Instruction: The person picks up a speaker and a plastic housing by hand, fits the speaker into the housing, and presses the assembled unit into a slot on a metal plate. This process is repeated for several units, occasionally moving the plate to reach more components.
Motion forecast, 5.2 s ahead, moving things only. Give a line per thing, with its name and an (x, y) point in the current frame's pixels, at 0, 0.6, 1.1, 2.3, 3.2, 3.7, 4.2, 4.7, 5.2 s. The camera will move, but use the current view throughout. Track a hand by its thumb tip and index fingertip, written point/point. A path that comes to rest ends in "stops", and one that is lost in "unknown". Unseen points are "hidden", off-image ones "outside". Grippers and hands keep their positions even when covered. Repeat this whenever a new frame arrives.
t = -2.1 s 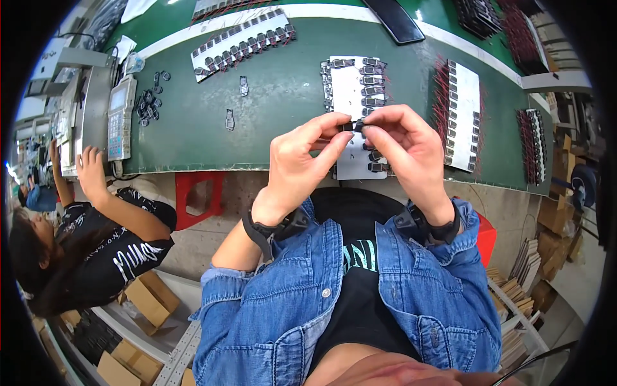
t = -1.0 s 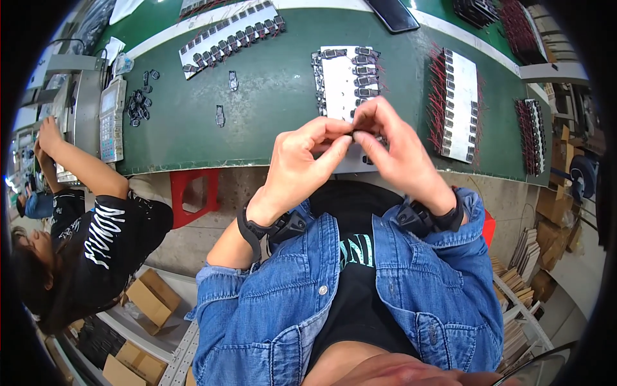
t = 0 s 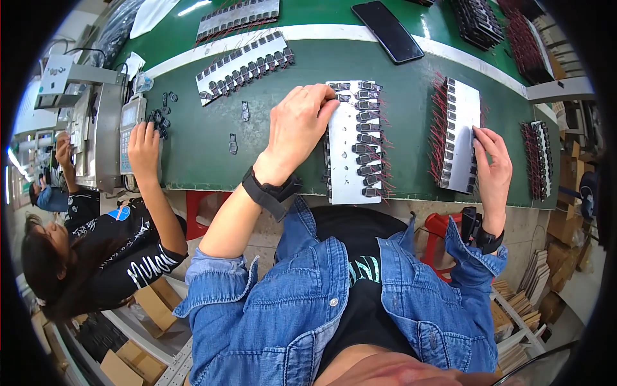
black plastic housing: (245, 111) (245, 111) (245, 111) (354, 151) (355, 159) (349, 188) (346, 108) (340, 109) (340, 109)
small black speaker: hidden (479, 134) (460, 151) (360, 145) (359, 154) (354, 184) (346, 108) (338, 109) (338, 109)
left hand: (334, 104)/(329, 98) (250, 115)/(243, 115) (247, 121)/(245, 115) (347, 146)/(354, 134) unknown
right hand: (480, 143)/(478, 130) (484, 138)/(483, 130) (471, 155)/(472, 146) (369, 153)/(366, 142) (365, 155)/(366, 135) (367, 185)/(360, 170) (473, 165)/(472, 152) (479, 154)/(480, 142) (487, 141)/(489, 131)

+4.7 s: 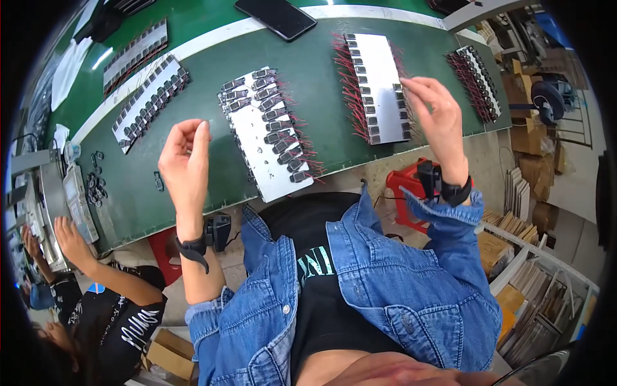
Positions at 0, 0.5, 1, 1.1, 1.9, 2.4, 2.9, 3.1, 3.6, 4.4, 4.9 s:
black plastic housing: (159, 180) (159, 180) (208, 146) (240, 145) (274, 153) (279, 161) (281, 168) (259, 139) (251, 117) stops
pile of black plastic housings: (95, 184) (95, 184) (95, 184) (95, 184) (95, 184) (95, 184) (95, 184) (95, 184) (95, 184) (141, 168) (167, 161)
small black speaker: hidden (412, 86) (336, 138) (286, 140) (281, 149) (284, 158) (285, 166) (260, 138) (248, 118) stops
left hand: (204, 122)/(205, 122) (167, 181)/(161, 181) (217, 156)/(207, 146) (248, 150)/(239, 134) (276, 159)/(271, 134) (279, 166)/(273, 133) (275, 170)/(270, 144) (257, 150)/(250, 132) (194, 127)/(182, 123) (116, 156)/(103, 142) (173, 172)/(155, 155)
right hand: (410, 99)/(407, 87) (417, 84)/(416, 74) (351, 138)/(340, 130) (308, 140)/(294, 133) (288, 145)/(280, 132) (290, 156)/(283, 150) (291, 165)/(281, 155) (319, 145)/(302, 131) (429, 105)/(423, 91) (417, 102)/(413, 88) (415, 98)/(415, 88)

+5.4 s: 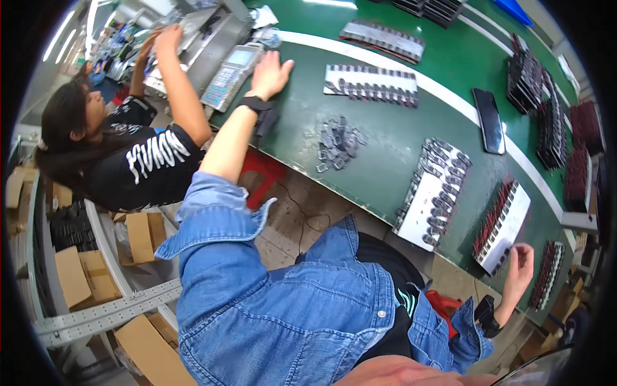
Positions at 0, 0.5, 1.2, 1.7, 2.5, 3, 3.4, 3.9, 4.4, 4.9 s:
black plastic housing: hidden hidden (378, 165) (380, 160) (420, 202) (421, 203) (419, 205) (416, 207) (421, 205) (422, 205)
small black speaker: (518, 250) (509, 245) (482, 226) (440, 214) (423, 207) (432, 203) (452, 207) (446, 214) (425, 211) (423, 206)
left hand: (289, 62)/(277, 52) (349, 141)/(346, 121) (374, 180)/(372, 168) (379, 176)/(375, 166) (407, 211)/(415, 200) (415, 174)/(424, 174) (409, 200)/(425, 190) (412, 212)/(422, 206) (416, 213)/(423, 207) (415, 210)/(424, 196)
right hand: (517, 250)/(519, 248) (514, 251)/(515, 233) (483, 231)/(484, 218) (450, 218)/(448, 209) (430, 211)/(430, 203) (439, 207)/(439, 200) (459, 211)/(459, 203) (454, 217)/(454, 208) (432, 215)/(431, 208) (434, 213)/(437, 205)

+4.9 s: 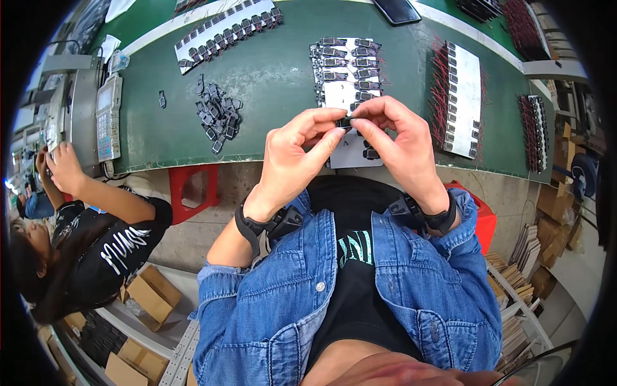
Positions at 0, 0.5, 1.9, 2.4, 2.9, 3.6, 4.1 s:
black plastic housing: (344, 123) (352, 128) (335, 84) stops
black plastic housing: hidden hidden hidden hidden hidden (296, 90) (349, 125)
small black speaker: (348, 123) (353, 128) (332, 84) stops
small black speaker: hidden hidden hidden (481, 130) (454, 122) (371, 122) (361, 121)
left hand: (337, 134)/(339, 112) (344, 140)/(348, 121) (312, 85)/(304, 89) (250, 110)/(244, 104) (259, 107)/(252, 99) (276, 94)/(275, 87) (346, 136)/(351, 116)
right hand: (361, 126)/(359, 115) (363, 132)/(358, 118) (484, 131)/(482, 118) (486, 132)/(486, 125) (461, 127)/(457, 112) (389, 124)/(384, 114) (370, 124)/(368, 113)

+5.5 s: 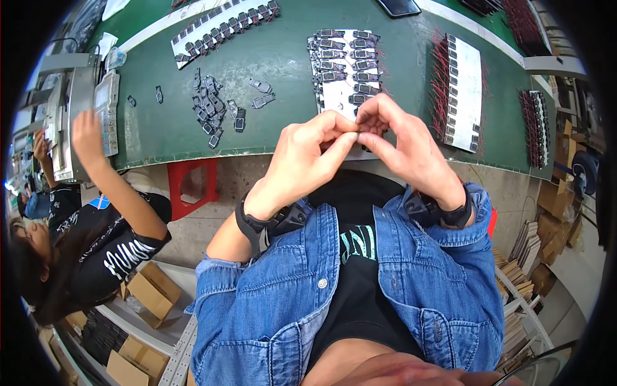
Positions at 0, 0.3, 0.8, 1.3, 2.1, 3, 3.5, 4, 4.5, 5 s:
black plastic housing: (356, 134) (336, 102) (336, 89) stops
black plastic housing: (260, 86) (260, 86) (260, 86) (294, 98) (359, 128) (347, 118) (350, 124) (354, 125) (353, 140) (351, 134)
small black speaker: (358, 134) (336, 102) (333, 89) stops
small black speaker: hidden hidden hidden (479, 131) (371, 133) (352, 120) (352, 125) (356, 125) (354, 140) (351, 134)
left hand: (350, 137)/(349, 125) (330, 105)/(322, 103) (301, 85)/(295, 86) (257, 92)/(262, 86) (344, 145)/(353, 127) (341, 124)/(348, 103) (344, 129)/(353, 113) (345, 126)/(351, 119) (345, 135)/(345, 129) (338, 131)/(340, 127)
right hand: (363, 138)/(361, 120) (442, 127)/(441, 106) (482, 136)/(484, 122) (486, 132)/(489, 125) (378, 133)/(366, 123) (364, 127)/(361, 114) (363, 126)/(359, 116) (365, 130)/(361, 117) (362, 141)/(362, 127) (365, 134)/(361, 116)

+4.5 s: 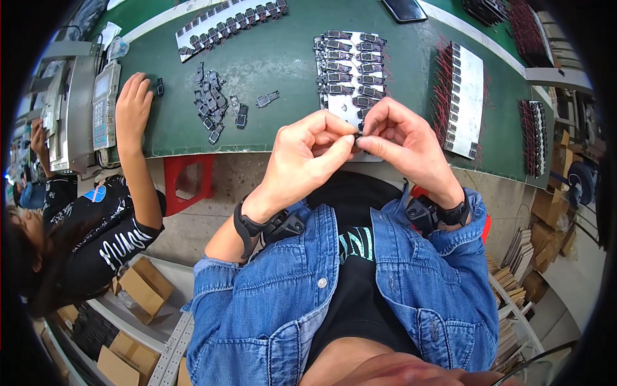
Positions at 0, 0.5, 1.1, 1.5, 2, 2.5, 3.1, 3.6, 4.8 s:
black plastic housing: (356, 141) (355, 135) (342, 105) (338, 101) stops
black plastic housing: (267, 98) (267, 98) (267, 98) (267, 98) (270, 97) (347, 115) (351, 113) (354, 123) (335, 115)
small black speaker: (357, 141) (355, 135) (341, 105) (335, 100) stops
small black speaker: hidden hidden hidden (475, 146) (497, 143) (357, 115) (355, 114) (356, 123) (333, 115)
left hand: (348, 135)/(348, 130) (341, 132)/(343, 127) (328, 105)/(320, 107) (316, 97)/(308, 97) (264, 107)/(259, 97) (344, 126)/(346, 105) (345, 125)/(348, 104) (347, 132)/(351, 114) (323, 116)/(315, 105)
right hand: (364, 142)/(364, 128) (368, 135)/(364, 117) (485, 147)/(488, 129) (479, 154)/(481, 143) (494, 148)/(498, 140) (372, 122)/(362, 107) (366, 116)/(363, 104) (368, 124)/(363, 113) (483, 155)/(484, 141)

